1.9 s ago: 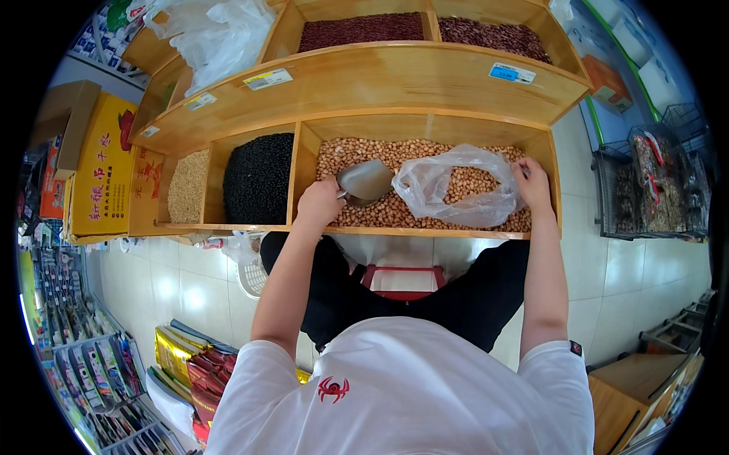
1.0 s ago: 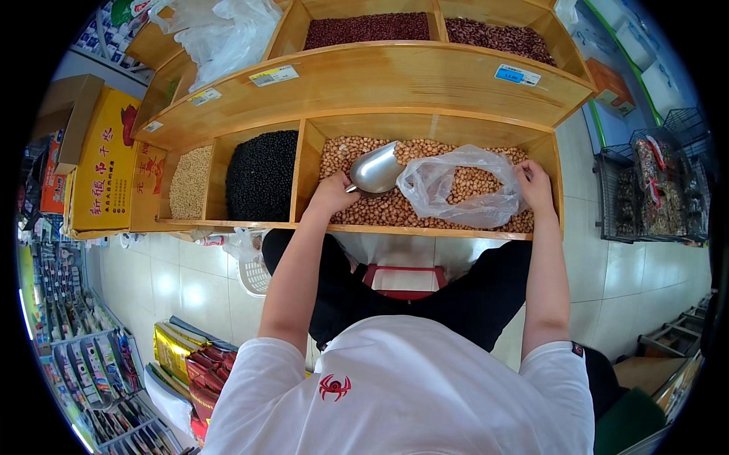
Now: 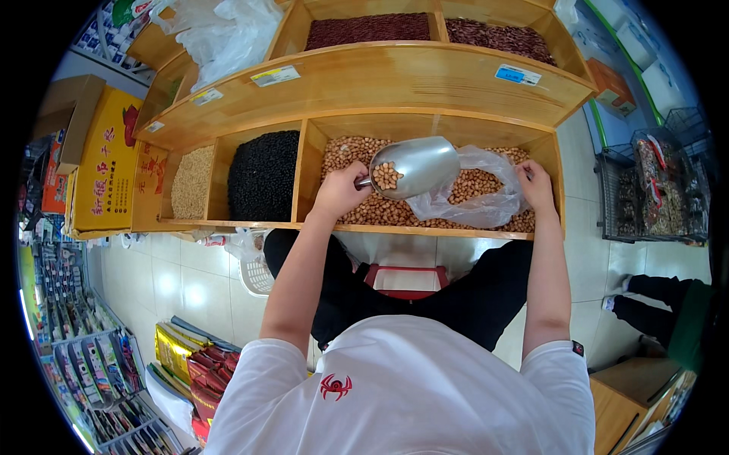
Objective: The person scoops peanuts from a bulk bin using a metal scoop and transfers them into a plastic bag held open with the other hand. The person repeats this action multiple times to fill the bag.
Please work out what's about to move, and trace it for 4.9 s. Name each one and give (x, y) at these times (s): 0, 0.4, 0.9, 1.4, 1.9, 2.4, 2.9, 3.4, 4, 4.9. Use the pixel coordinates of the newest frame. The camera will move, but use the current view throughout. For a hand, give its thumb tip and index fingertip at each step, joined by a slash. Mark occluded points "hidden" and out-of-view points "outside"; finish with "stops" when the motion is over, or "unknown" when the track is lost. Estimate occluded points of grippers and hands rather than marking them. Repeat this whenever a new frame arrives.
metal scoop: (412, 167) (423, 183) (414, 167) (361, 190) (374, 182) (377, 168) (385, 157) (395, 153) (418, 190) (364, 178)
left hand: (369, 187)/(364, 175) (383, 184)/(383, 174) (368, 180)/(362, 168) (336, 209)/(324, 199) (359, 204)/(348, 194) (357, 199)/(345, 191) (359, 191)/(346, 183) (364, 187)/(352, 178) (381, 199)/(376, 187) (341, 198)/(328, 189)

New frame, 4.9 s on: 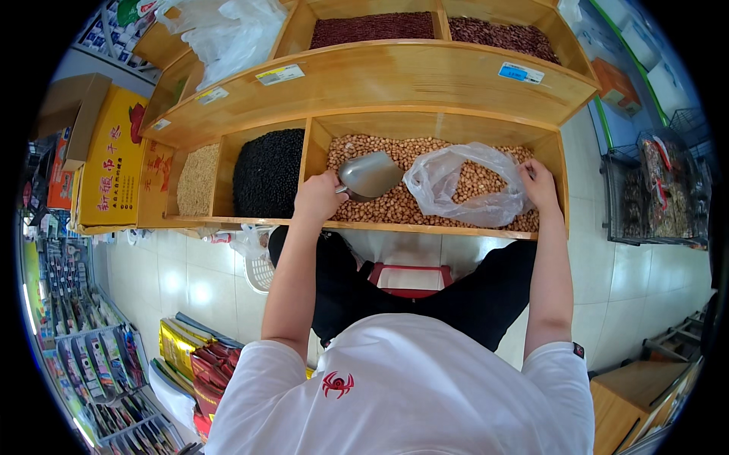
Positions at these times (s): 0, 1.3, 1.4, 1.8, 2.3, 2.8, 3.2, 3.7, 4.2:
clear plastic bag of peanuts: (467, 184) (498, 182) (496, 181) (477, 190) (464, 190) (478, 179) (469, 172) (446, 161) (440, 161)
left hand: (345, 196)/(332, 187) (439, 148)/(438, 127) (437, 143)/(435, 122) (410, 145)/(403, 137) (488, 178)/(489, 158) (475, 196)/(469, 149) (456, 181)/(463, 173) (450, 152)/(446, 143) (447, 147)/(448, 143)
right hand: (520, 167)/(523, 169) (582, 149)/(597, 126) (579, 148)/(594, 125) (559, 178)/(576, 148) (450, 215)/(447, 151) (465, 158)/(464, 152) (460, 164)/(469, 132) (457, 170)/(457, 160) (444, 182)/(441, 163)

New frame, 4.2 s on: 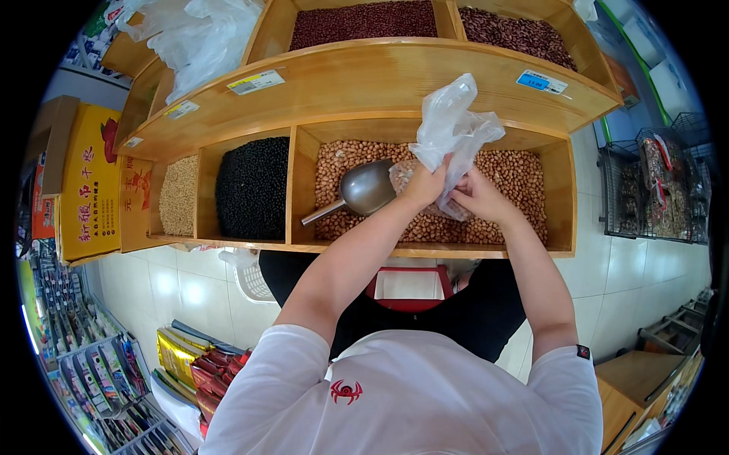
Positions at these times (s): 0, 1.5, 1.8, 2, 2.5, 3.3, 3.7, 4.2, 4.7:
clear plastic bag of peanuts: (442, 171) (462, 190) (460, 190) (447, 181) (446, 192) (448, 197) (444, 197) stops
left hand: (451, 155)/(450, 149) (467, 188)/(469, 190) (454, 169)/(457, 173) (441, 162)/(440, 170) (445, 168)/(443, 171) (458, 172)/(454, 178) (456, 173)/(456, 183) (461, 189)/(454, 184) (450, 169)/(447, 175)
right hand: (447, 194)/(443, 172) (480, 154)/(493, 134) (488, 156)/(524, 137) (533, 153)/(545, 159) (457, 180)/(458, 166) (463, 177)/(464, 177) (459, 176)/(460, 167) (463, 177)/(466, 182) (455, 187)/(460, 190)

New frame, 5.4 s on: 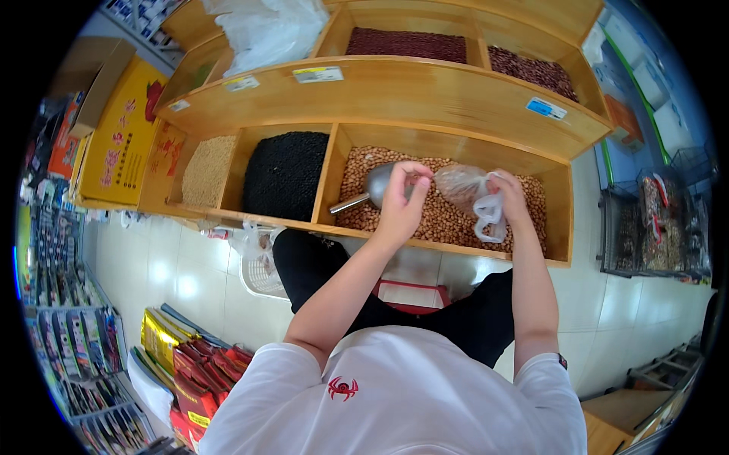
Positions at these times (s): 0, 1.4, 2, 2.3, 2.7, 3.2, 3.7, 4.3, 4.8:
clear plastic bag of peanuts: (469, 191) (255, 305) (268, 270) (270, 273) (258, 271) stops
empty translucent plastic bag: hidden hidden hidden hidden hidden (279, 33) (250, 46) (426, 193) (448, 193)
left hand: (426, 178)/(427, 173) (249, 316)/(249, 315) (254, 288)/(255, 290) (265, 285)/(267, 284) (209, 236)/(209, 231) (282, 55)/(264, 35) (218, 55)/(210, 56) (443, 221)/(455, 214) (429, 169)/(420, 145)
right hand: (489, 177)/(489, 188) (292, 297)/(290, 293) (288, 297)/(289, 296) (287, 296)/(290, 295) (300, 302)/(299, 300) (430, 228)/(429, 223) (434, 223)/(436, 221) (445, 222)/(458, 189) (494, 164)/(483, 167)

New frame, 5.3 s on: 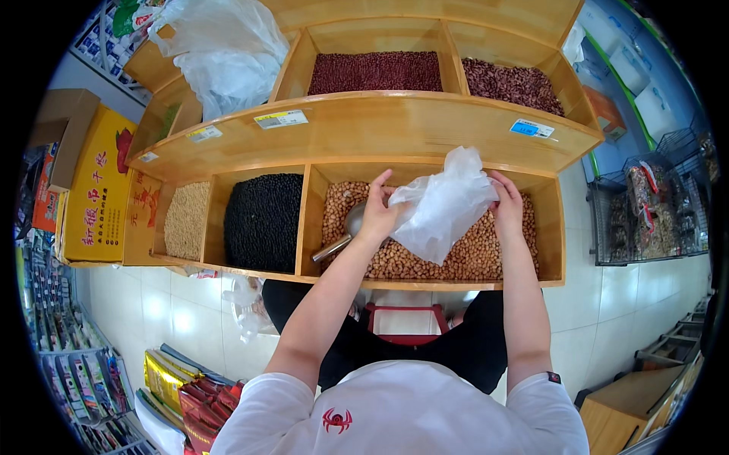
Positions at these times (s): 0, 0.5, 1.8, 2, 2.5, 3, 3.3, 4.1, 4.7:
empty translucent plastic bag: (442, 208) (424, 234) (424, 232) (421, 231) (426, 226) (442, 222) (442, 228) (435, 235) (452, 225)
left hand: (410, 203)/(391, 173) (406, 212)/(404, 183) (405, 220)/(401, 190) (413, 227)/(415, 208) (421, 247)/(425, 245) (423, 255)/(436, 242) (421, 257)/(434, 237) (416, 260)/(431, 229) (432, 257)/(448, 236)
right hand: (494, 181)/(491, 174) (455, 227)/(448, 212) (448, 269)/(447, 248) (440, 249)/(434, 240) (447, 233)/(449, 220) (448, 213)/(451, 207) (445, 218)/(444, 229) (451, 240)/(441, 234) (453, 224)/(461, 208)

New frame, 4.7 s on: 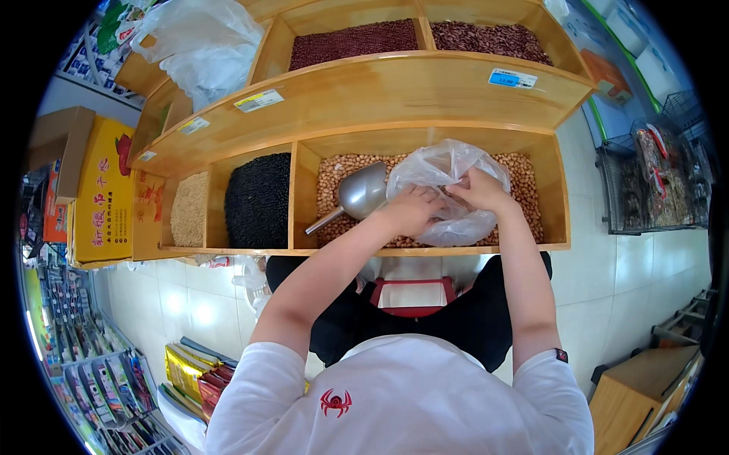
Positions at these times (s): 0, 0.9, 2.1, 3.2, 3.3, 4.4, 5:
empty translucent plastic bag: (449, 191) (455, 198) (470, 195) stops
left hand: (430, 225)/(445, 203) (439, 218)/(442, 196) (472, 240)/(488, 237) (456, 225)/(464, 217) (457, 223)/(464, 214) (339, 220)/(329, 208) (353, 219)/(340, 214)
right hand: (449, 190)/(458, 174) (462, 244)/(462, 239) (475, 145)/(480, 147) (470, 177)/(477, 175) (469, 178)/(476, 175) (491, 165)/(498, 147) (499, 155)/(504, 152)

